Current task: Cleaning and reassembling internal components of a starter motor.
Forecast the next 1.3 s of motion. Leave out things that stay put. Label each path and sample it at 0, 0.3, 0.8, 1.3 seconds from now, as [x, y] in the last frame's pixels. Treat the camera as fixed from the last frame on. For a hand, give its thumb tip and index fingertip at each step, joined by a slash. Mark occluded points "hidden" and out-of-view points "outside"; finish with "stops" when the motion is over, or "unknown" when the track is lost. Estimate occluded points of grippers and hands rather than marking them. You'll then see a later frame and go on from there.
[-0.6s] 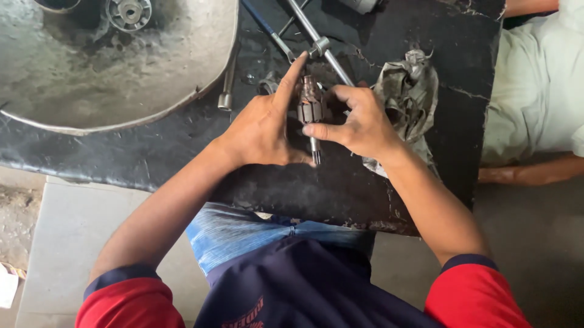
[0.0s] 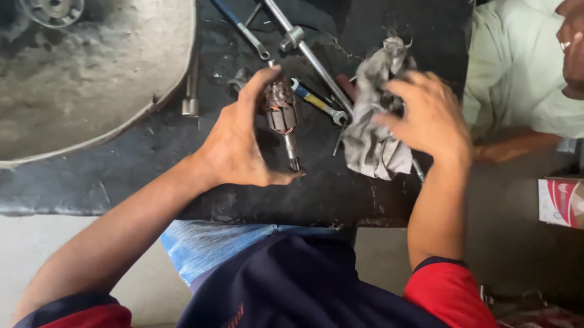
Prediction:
starter motor armature: [283, 116] [279, 114] [276, 117] [272, 120]
dirty grey rag: [379, 109] [441, 78] [286, 138] [460, 70]
left hand: [293, 173]/[272, 67] [290, 171]/[269, 68] [288, 167]/[276, 82] [292, 177]/[258, 67]
right hand: [378, 119]/[389, 82] [466, 69]/[471, 50] [296, 125]/[311, 118] [575, 17]/outside

